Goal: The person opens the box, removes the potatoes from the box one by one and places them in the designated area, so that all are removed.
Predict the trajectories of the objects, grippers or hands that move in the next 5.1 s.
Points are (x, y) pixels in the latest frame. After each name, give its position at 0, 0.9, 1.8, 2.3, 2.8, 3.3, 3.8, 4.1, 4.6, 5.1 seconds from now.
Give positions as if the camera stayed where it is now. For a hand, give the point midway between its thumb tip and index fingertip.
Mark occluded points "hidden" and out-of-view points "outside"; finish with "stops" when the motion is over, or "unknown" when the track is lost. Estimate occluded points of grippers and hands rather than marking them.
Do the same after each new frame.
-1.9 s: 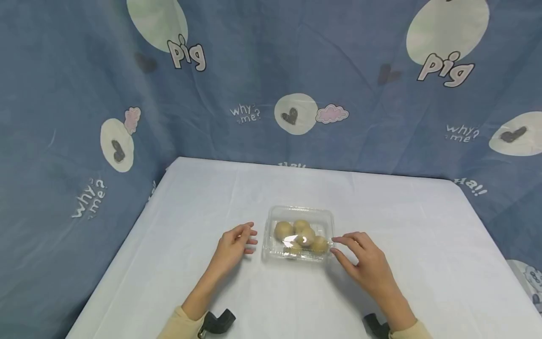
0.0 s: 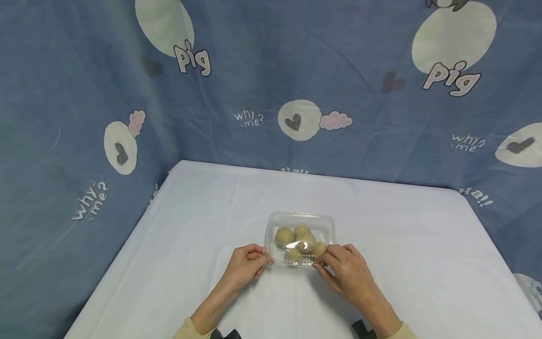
clear plastic clamshell box: (300, 239) (300, 238) (303, 223) stops
left hand: (261, 255) (261, 255) (261, 255) (258, 234) (264, 235) stops
right hand: (308, 263) (308, 261) (325, 231) (328, 241) (324, 242) (314, 239) (298, 241) (302, 243) (312, 253) (314, 256)

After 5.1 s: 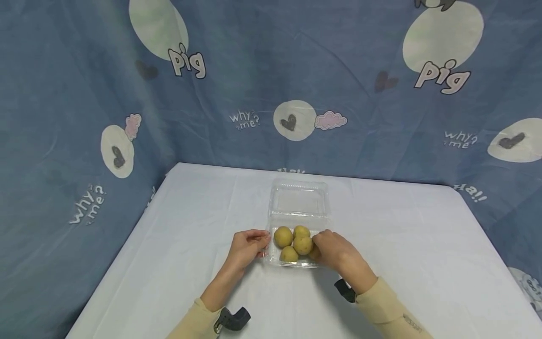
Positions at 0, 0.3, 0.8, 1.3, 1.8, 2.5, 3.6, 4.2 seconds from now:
small yellow potato: (315, 252) (317, 249) (319, 248) (320, 245) (327, 244) (337, 242) (361, 237) (371, 238)
right hand: (310, 254) (309, 254) (307, 247) (309, 244) (317, 240) (330, 237) (354, 233) (364, 233)

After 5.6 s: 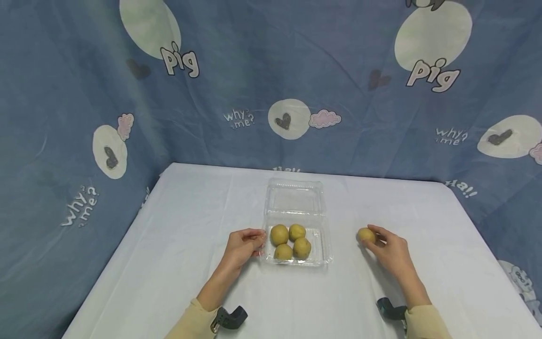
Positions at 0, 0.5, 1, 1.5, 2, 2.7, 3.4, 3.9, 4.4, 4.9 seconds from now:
right hand: (357, 233) (359, 233) (364, 235) (368, 244) (354, 251) (346, 247) (337, 246) (333, 247) (330, 247) (326, 247)

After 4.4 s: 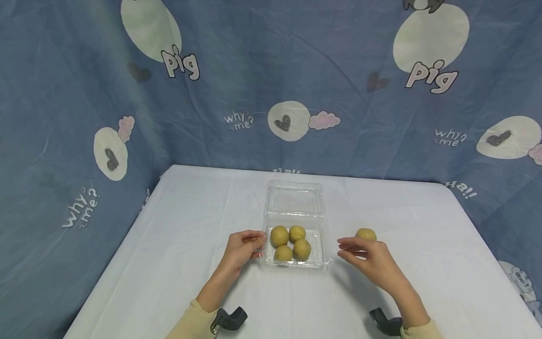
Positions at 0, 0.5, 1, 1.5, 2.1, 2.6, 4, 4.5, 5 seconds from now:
right hand: (330, 247) (326, 248) (320, 247) (313, 247) (305, 250) (298, 249) (287, 248) stops

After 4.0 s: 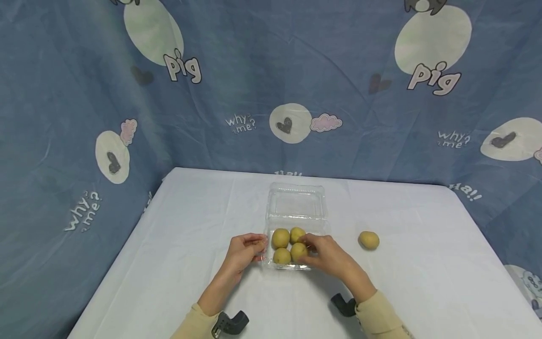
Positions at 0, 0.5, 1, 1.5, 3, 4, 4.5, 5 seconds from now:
small yellow potato: (299, 252) (298, 253) (298, 254) (299, 252) (311, 250) (326, 250) (332, 250) (338, 252)
right hand: (289, 251) (287, 251) (286, 251) (287, 250) (301, 246) (315, 246) (321, 247) (327, 249)

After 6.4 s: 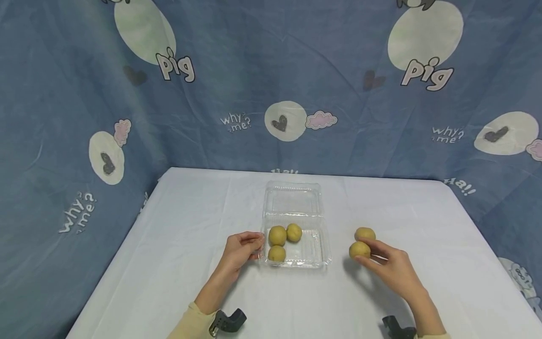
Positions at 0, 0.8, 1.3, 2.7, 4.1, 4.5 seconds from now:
small yellow potato: (359, 251) (370, 250) (374, 249) (385, 249) (386, 242) (385, 240)
right hand: (349, 249) (360, 247) (363, 247) (373, 242) (374, 237) (374, 235)

